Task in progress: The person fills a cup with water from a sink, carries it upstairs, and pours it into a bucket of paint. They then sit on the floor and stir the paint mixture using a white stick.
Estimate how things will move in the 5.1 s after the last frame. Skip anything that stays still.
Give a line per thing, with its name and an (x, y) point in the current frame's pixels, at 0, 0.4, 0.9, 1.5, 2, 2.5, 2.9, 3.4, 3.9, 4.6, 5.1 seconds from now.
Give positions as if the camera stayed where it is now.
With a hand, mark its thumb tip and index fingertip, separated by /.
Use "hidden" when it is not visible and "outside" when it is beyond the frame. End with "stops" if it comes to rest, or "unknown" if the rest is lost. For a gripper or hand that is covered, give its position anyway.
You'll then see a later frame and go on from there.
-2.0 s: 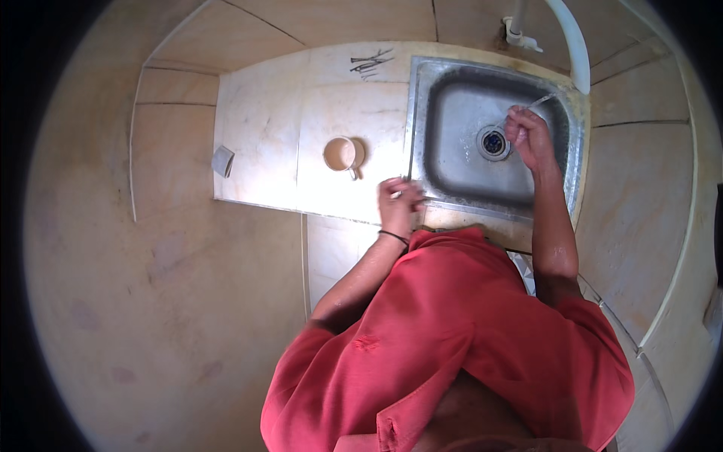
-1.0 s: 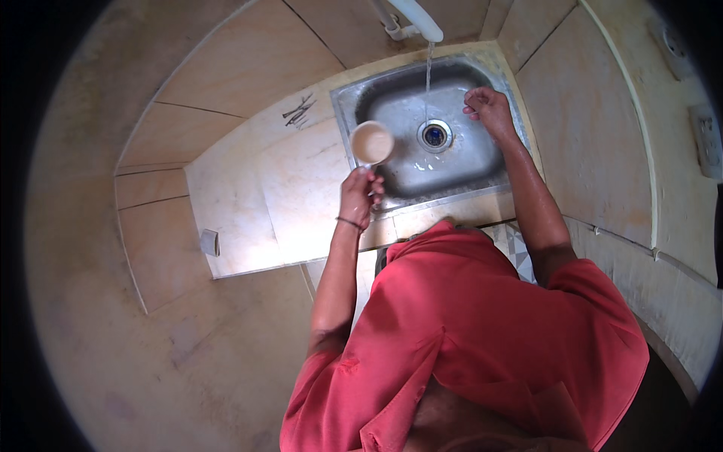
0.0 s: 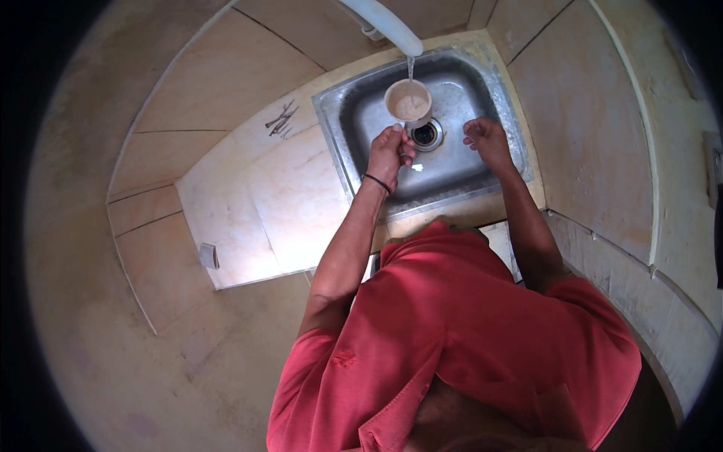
right hand: (467, 128)/(465, 129) (465, 131)/(466, 132) (463, 135)/(465, 135) (461, 137)/(464, 138) (461, 138)/(463, 138) (459, 138)/(462, 138) (458, 138)/(461, 138) (459, 139)/(462, 140) (459, 140)/(463, 141) (458, 141)/(462, 142) (439, 67)/(439, 59)

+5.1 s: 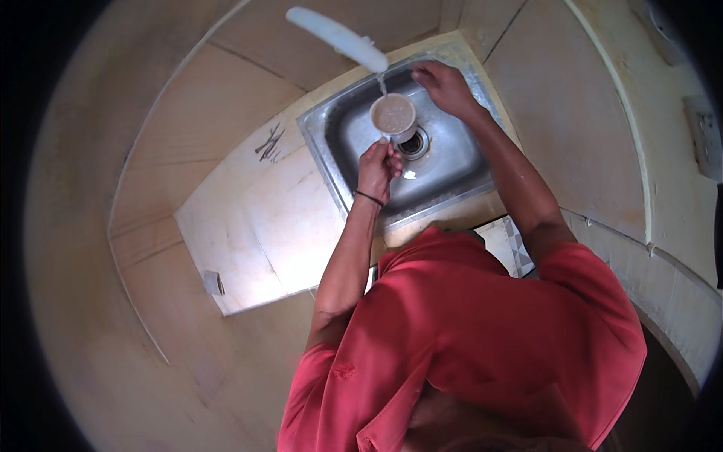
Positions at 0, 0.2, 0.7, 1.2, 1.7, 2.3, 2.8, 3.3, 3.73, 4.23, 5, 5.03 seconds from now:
paint-stained plastic mug: (394, 116) (394, 116) (393, 116) (403, 115) (406, 116) (407, 116) (409, 116) (410, 117) (411, 118) (402, 117) (390, 139) (389, 140)
left hand: (382, 139)/(390, 151) (381, 138)/(389, 151) (381, 138)/(389, 151) (390, 136)/(397, 149) (392, 136)/(399, 150) (393, 136)/(400, 150) (395, 137)/(401, 151) (395, 137)/(402, 151) (395, 138)/(401, 152) (389, 138)/(396, 150) (374, 158)/(380, 171) (373, 160)/(378, 173)
right hand: (415, 75)/(414, 67) (378, 45)/(371, 31) (375, 55)/(365, 49) (375, 56)/(367, 48) (376, 56)/(367, 50) (377, 55)/(368, 48) (376, 55)/(368, 47) (376, 55)/(369, 47) (376, 50)/(362, 35) (406, 44)/(407, 37) (472, 193)/(468, 191) (471, 198)/(468, 197)

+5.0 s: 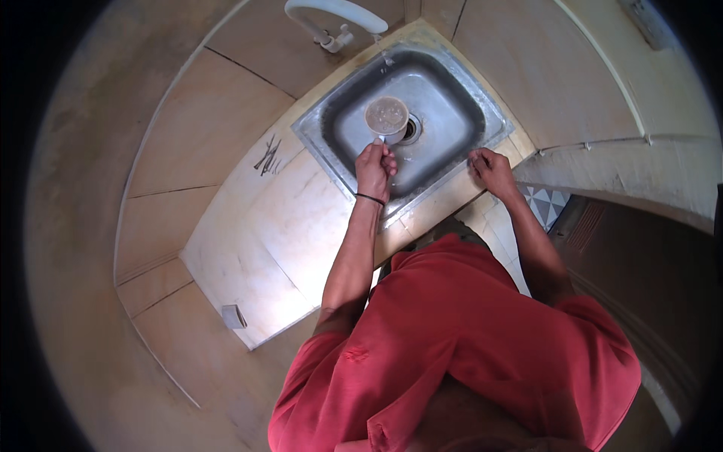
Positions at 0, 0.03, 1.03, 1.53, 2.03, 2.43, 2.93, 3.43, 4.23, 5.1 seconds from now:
paint-stained plastic mug: (387, 119) (387, 120) (383, 149) (377, 175) (391, 227) (461, 301) (556, 363) (602, 361) (655, 335) (683, 300)
left hand: (376, 139)/(384, 151) (376, 141)/(384, 153) (366, 164)/(373, 177) (359, 193)/(370, 207) (371, 239)/(374, 251) (441, 308)/(435, 313) (548, 363)/(541, 369) (599, 360)/(593, 364) (653, 335)/(651, 338) (684, 298)/(682, 299)
right hand: (475, 156)/(471, 156) (476, 160)/(472, 161) (477, 286)/(477, 282) (476, 324)/(475, 324) (411, 368)/(415, 368) (427, 375)/(441, 374) (502, 411)/(500, 409) (553, 398)/(549, 393) (629, 362)/(626, 363) (653, 321)/(651, 322)

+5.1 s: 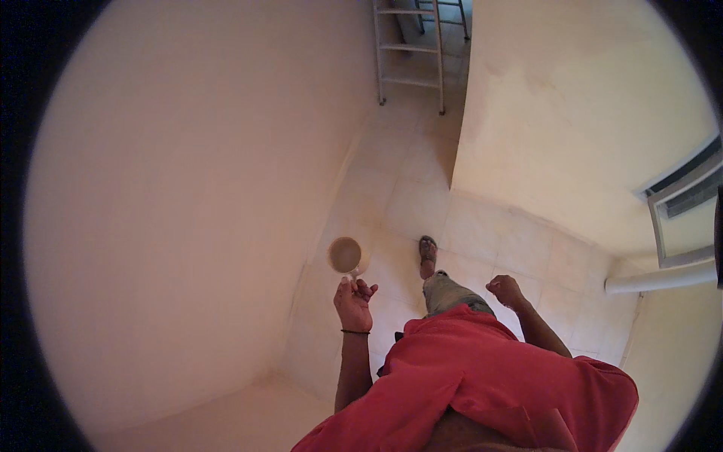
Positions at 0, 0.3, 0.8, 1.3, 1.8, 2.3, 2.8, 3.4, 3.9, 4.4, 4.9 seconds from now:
paint-stained plastic mug: (348, 255) (347, 166) (378, 55) outside outside (358, 10) (329, 19) (291, 130) (299, 145) (290, 151) (316, 139)
left hand: (343, 281)/(353, 290) (342, 184)/(349, 192) (377, 67)/(373, 68) (439, 3)/(437, 7) outside (351, 17)/(354, 22) (329, 24)/(338, 26) (295, 148)/(302, 147) (313, 164)/(332, 157) (309, 166)/(324, 164) (341, 154)/(359, 145)
right hand: (487, 286)/(491, 288) (457, 194)/(464, 196) (432, 80)/(438, 83) (478, 23)/(479, 27) outside outside outside outside unknown

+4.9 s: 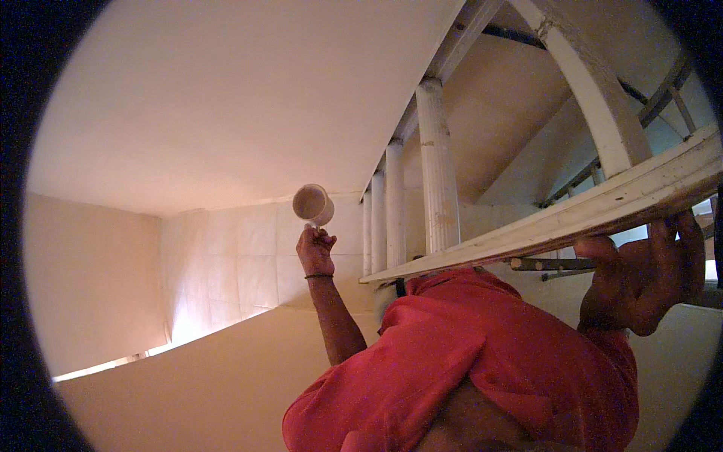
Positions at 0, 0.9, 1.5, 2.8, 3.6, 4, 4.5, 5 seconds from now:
paint-stained plastic mug: (313, 205) (306, 238) (313, 283) (403, 295) (434, 290) (454, 278) (500, 285) (556, 316)
left hand: (306, 225)/(314, 233) (312, 252)/(325, 255) (321, 275)/(327, 271) (418, 271)/(419, 268) (455, 261)/(454, 257) (462, 279)/(460, 273) (507, 292)/(508, 288) (559, 326)/(565, 321)
right hand: (601, 227)/(651, 193) (631, 217)/(642, 180) (681, 253)/(682, 221) unknown

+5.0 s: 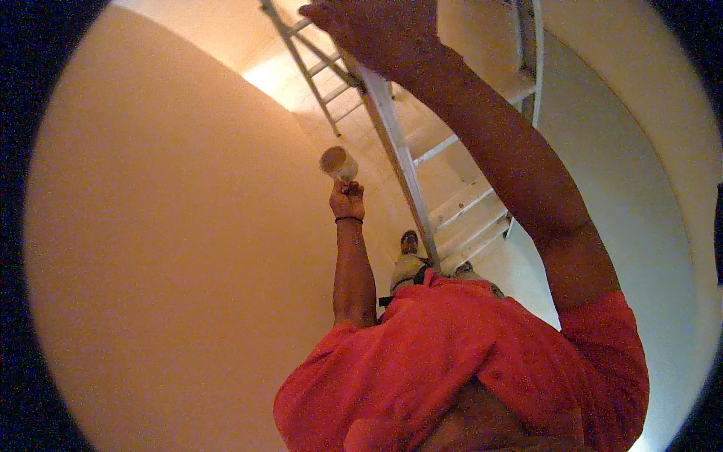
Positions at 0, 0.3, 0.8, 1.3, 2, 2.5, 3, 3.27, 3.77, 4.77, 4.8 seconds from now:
paint-stained plastic mug: (338, 163) (337, 194) (362, 209) (371, 183) (455, 187) (523, 288) (563, 426) (579, 450) outside outside outside
left hand: (334, 177)/(342, 182) (337, 211)/(346, 215) (366, 235)/(374, 234) (379, 214)/(394, 215) (470, 198)/(478, 196) (544, 274)/(546, 267) (578, 415)/(581, 406) (593, 439)/(594, 434) outside outside outside
right hand: (314, 5)/outside (316, 10)/outside outside outside (494, 192)/(487, 190) (500, 231)/(493, 223) (537, 339)/(526, 331) (573, 390)/(564, 385) (602, 409)/(599, 407) outside outside

